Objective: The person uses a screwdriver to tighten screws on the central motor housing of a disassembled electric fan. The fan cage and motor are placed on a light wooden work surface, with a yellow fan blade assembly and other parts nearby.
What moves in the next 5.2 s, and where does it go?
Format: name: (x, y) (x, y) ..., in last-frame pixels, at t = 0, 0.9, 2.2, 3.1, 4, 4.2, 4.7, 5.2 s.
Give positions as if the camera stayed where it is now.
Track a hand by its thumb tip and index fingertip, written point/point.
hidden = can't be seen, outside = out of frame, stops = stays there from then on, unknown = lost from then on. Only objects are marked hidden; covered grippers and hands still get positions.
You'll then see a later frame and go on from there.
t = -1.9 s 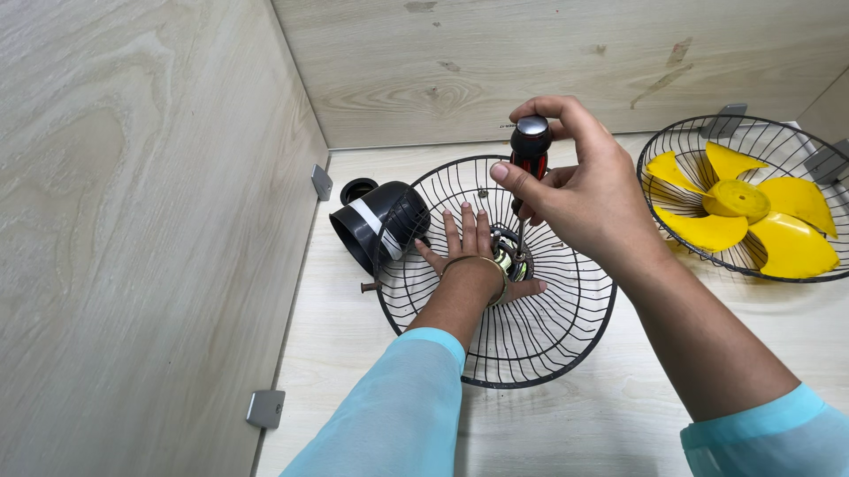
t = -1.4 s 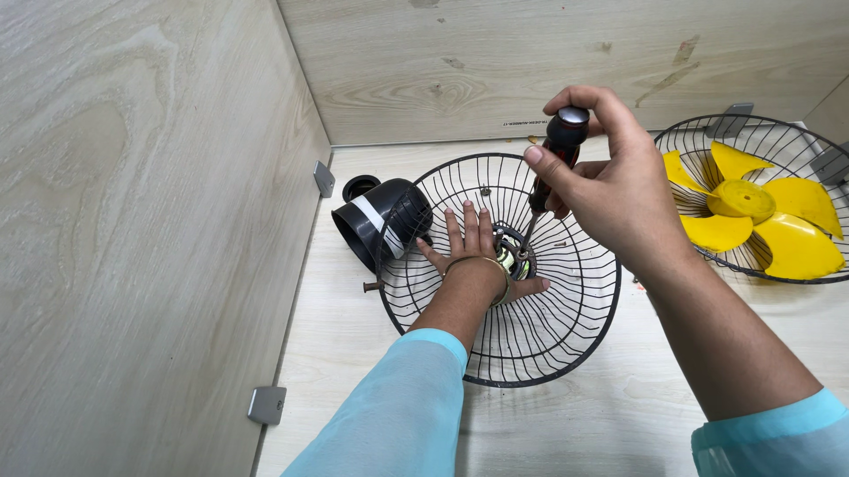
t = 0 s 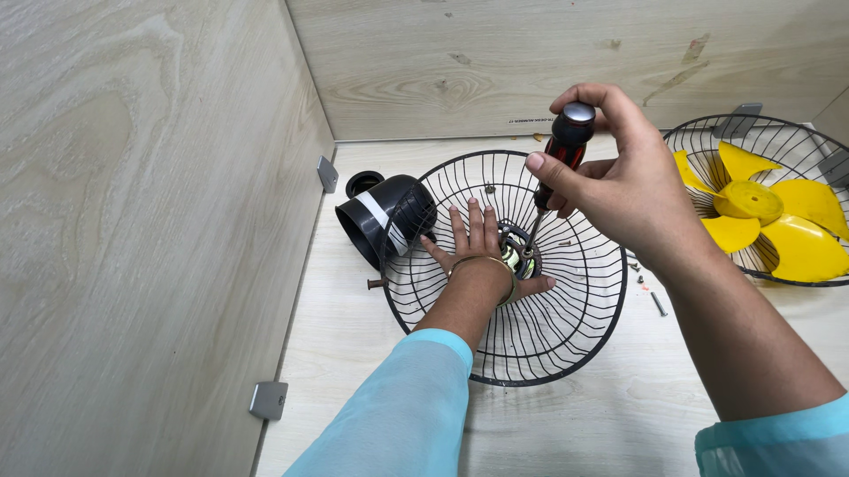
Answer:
right hand: (537, 160)/(562, 107) (567, 161)/(565, 110) (547, 146)/(537, 87) (549, 137)/(546, 76) (538, 149)/(547, 87) (541, 143)/(555, 86) (538, 151)/(551, 91) (539, 148)/(551, 92)

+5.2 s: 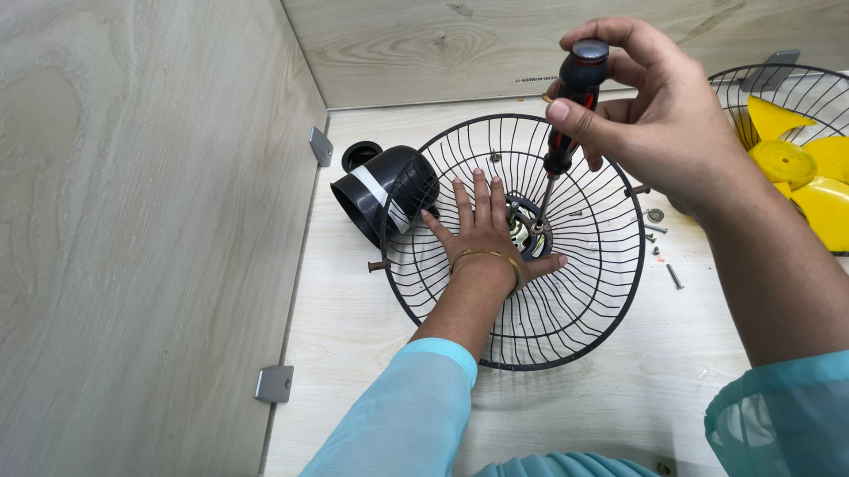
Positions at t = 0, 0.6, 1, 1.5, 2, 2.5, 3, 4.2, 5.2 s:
black and red screwdriver: (564, 139) (560, 145) (556, 142) (585, 142) (573, 149) (569, 162) (561, 173) (557, 157) (556, 157)
right hand: (554, 115)/(569, 44) (543, 126)/(557, 66) (543, 117)/(552, 58) (580, 111)/(592, 52) (562, 125)/(578, 68) (565, 148)/(574, 82) (550, 163)/(554, 112) (543, 139)/(540, 82) (546, 149)/(562, 103)

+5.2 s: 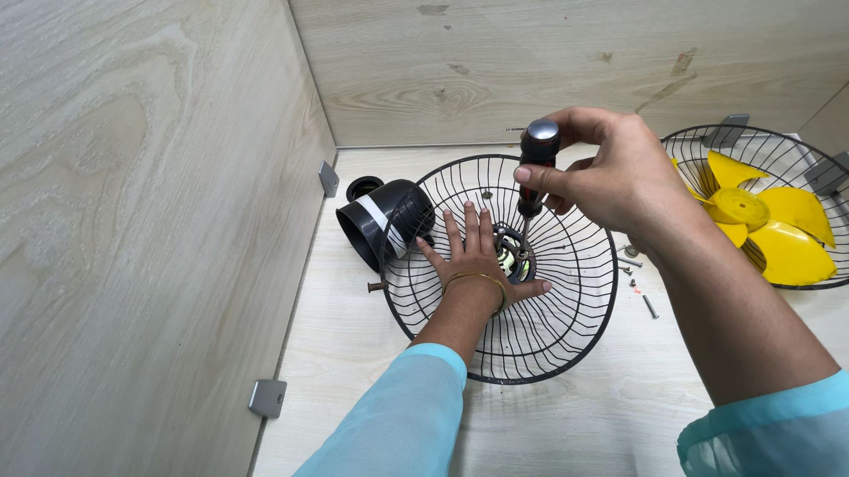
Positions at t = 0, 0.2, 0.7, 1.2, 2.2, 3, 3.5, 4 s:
black and red screwdriver: (533, 188) (543, 178) (545, 179) (548, 183) (543, 192) (555, 172) (541, 182) (541, 181)
right hand: (524, 181)/(538, 144) (540, 157)/(559, 109) (542, 150)/(554, 105) (542, 162)/(550, 118) (535, 173)/(549, 127) (551, 148)/(565, 95) (544, 162)/(544, 113) (528, 153)/(541, 111)

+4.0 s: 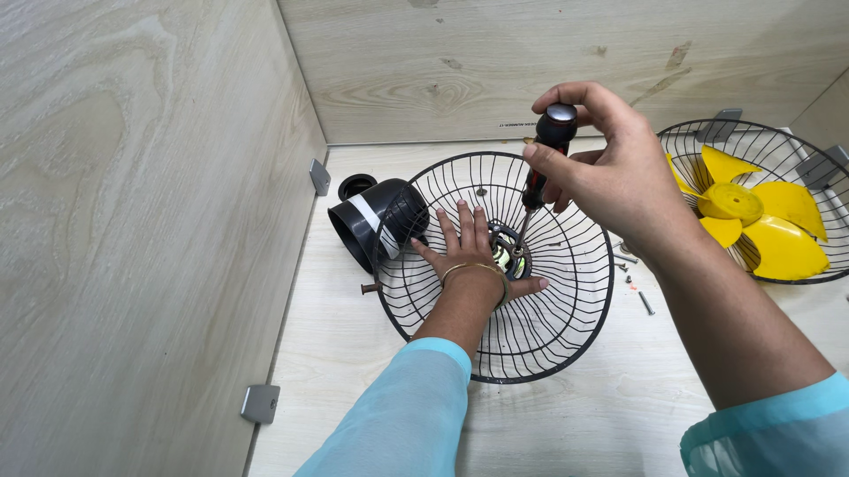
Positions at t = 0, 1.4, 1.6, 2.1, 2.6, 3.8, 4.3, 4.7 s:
black and red screwdriver: (539, 179) (544, 171) (543, 180) (549, 192) (520, 179) (534, 179) stops
right hand: (525, 151)/(538, 108) (543, 136)/(553, 90) (538, 158)/(550, 108) (549, 172)/(547, 126) (515, 162)/(514, 99) (522, 162)/(537, 109) (543, 152)/(549, 106) (545, 153)/(541, 98)

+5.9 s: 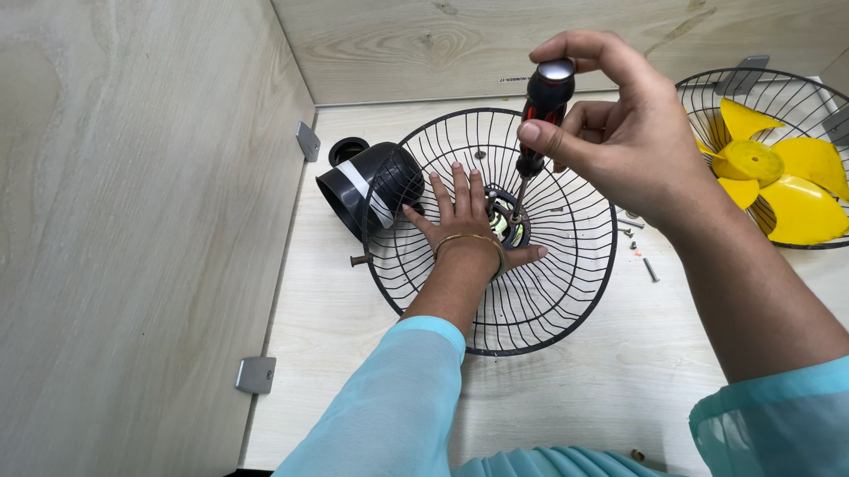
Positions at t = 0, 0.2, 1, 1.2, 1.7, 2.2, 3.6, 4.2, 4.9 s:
black and red screwdriver: (535, 143) (528, 140) (523, 141) (520, 141) (517, 150) (547, 138) (528, 152) (543, 143) (539, 157)
right hand: (528, 130)/(539, 56) (539, 120)/(527, 48) (511, 145)/(510, 75) (523, 132)/(506, 61) (499, 143)/(500, 83) (532, 125)/(562, 69) (520, 151)/(519, 94) (544, 120)/(552, 66) (523, 139)/(539, 108)

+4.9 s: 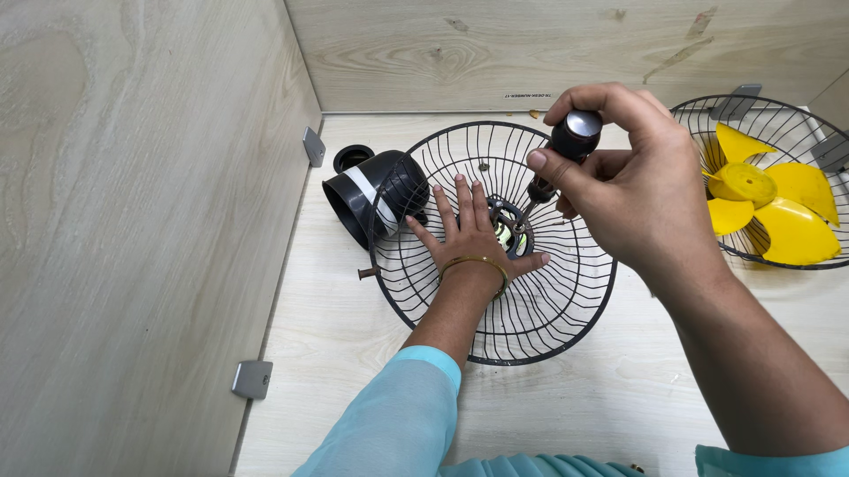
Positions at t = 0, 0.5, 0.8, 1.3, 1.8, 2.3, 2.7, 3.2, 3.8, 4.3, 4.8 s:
black and red screwdriver: (550, 175) (560, 173) (555, 167) (653, 168) (577, 213) (581, 242) (583, 235) (577, 233) (579, 235) (577, 232) (578, 239)
left hand: (552, 264)/(476, 186) (552, 264)/(476, 185) (551, 263)/(474, 186) (531, 272)/(479, 205) (538, 296)/(512, 286) (541, 279)/(460, 204) (537, 289)/(467, 208) (531, 286)/(468, 214) (531, 281)/(469, 213) (530, 285)/(472, 216) (533, 292)/(471, 213)
right hand: (535, 157)/(551, 127) (554, 159)/(576, 114) (556, 163)/(566, 108) (682, 143)/(712, 125) (537, 228)/(551, 193) (513, 232)/(529, 225) (520, 241)/(533, 231) (515, 236)/(524, 235) (509, 236)/(534, 234) (511, 236)/(534, 230) (510, 234)/(528, 224)

